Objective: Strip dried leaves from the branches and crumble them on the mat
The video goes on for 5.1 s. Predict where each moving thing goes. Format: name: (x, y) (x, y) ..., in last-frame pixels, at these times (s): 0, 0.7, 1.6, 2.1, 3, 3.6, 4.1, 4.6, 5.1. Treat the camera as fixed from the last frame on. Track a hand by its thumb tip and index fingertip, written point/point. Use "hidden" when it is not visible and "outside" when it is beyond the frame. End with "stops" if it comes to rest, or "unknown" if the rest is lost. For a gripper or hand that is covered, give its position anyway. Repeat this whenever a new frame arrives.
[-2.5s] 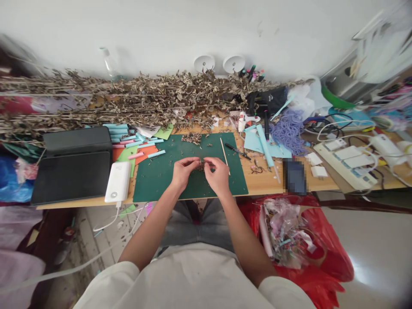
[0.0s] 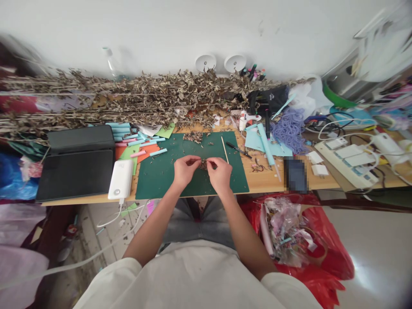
small dried leaf sprig: hidden hidden hidden (203, 134) (209, 134) (202, 154) (201, 154) (197, 148) (199, 150)
left hand: (201, 162)/(201, 160) (201, 163)/(202, 161) (189, 155)/(192, 150) (189, 155)/(192, 150) (192, 152)/(194, 146) (203, 157)/(203, 150) (201, 158)/(202, 153) (197, 149)/(200, 148) (199, 151)/(199, 148)
right hand: (209, 162)/(204, 161) (206, 162)/(203, 161) (210, 137)/(207, 139) (204, 133)/(202, 133) (208, 133)/(209, 132) (203, 159)/(197, 155) (204, 158)/(201, 154) (201, 155)/(198, 149) (202, 155)/(202, 147)

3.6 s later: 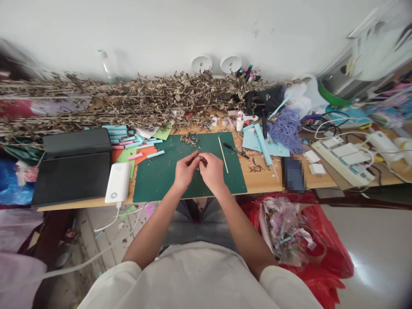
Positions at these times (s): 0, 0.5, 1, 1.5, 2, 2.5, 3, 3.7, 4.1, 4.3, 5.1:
small dried leaf sprig: (199, 155) (198, 156) (195, 150) (196, 151) (193, 149) (198, 152) (200, 153) (200, 153) (200, 155) (200, 156) (200, 152)
left hand: (200, 158)/(200, 151) (199, 160)/(200, 154) (194, 151)/(197, 149) (196, 153)/(196, 150) (192, 150)/(190, 146) (197, 154)/(197, 150) (199, 156)/(198, 151) stops
right hand: (201, 160)/(195, 157) (202, 159)/(198, 156) (199, 156)/(195, 150) (200, 156)/(200, 148) (196, 157)/(196, 150) (201, 153)/(199, 145) (203, 155)/(200, 151) (204, 156)/(200, 154) (202, 157)/(198, 157) (202, 157)/(198, 158) (204, 156)/(200, 153)

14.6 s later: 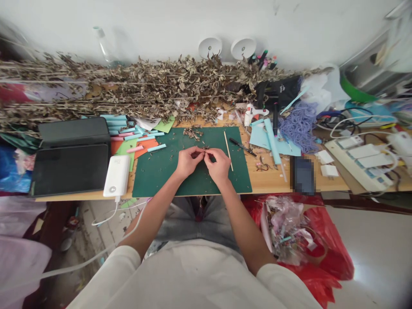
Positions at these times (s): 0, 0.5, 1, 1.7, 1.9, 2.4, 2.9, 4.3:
left hand: (205, 153)/(205, 152) (203, 150)/(204, 149) (205, 152)/(208, 150) (202, 150)/(205, 151) (203, 150)/(204, 151) (203, 151)/(206, 150) (201, 150)/(203, 145) (187, 137)/(187, 127)
right hand: (209, 153)/(205, 153) (210, 152)/(206, 149) (209, 151)/(205, 151) (209, 152)/(207, 155) (210, 151)/(207, 151) (208, 153)/(204, 153) (212, 152)/(206, 147) (200, 135)/(197, 134)

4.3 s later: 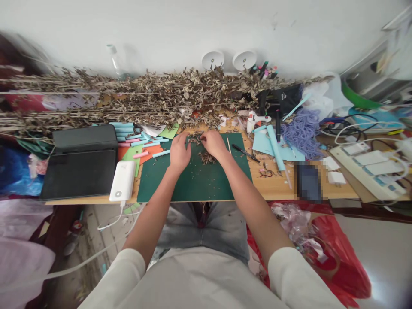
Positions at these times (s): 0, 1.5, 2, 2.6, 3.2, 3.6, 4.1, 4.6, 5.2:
small bunch of dried leaves: (196, 138) (199, 143) (199, 141) (200, 138) (201, 139) (201, 138) (197, 141) (200, 144) (207, 154)
left hand: (191, 144)/(191, 134) (199, 149)/(202, 141) (197, 145)/(200, 143) (198, 139)/(199, 136) (203, 138)/(202, 137) (202, 138)/(201, 137) (199, 136)/(197, 136) (202, 140)/(199, 139) (208, 153)/(206, 151)
right hand: (203, 141)/(200, 141) (202, 145)/(203, 139) (203, 142)/(197, 140) (201, 143)/(202, 139) (206, 140)/(202, 128) (205, 140)/(199, 137) (213, 142)/(213, 136) (206, 143)/(213, 140) (208, 157)/(208, 156)

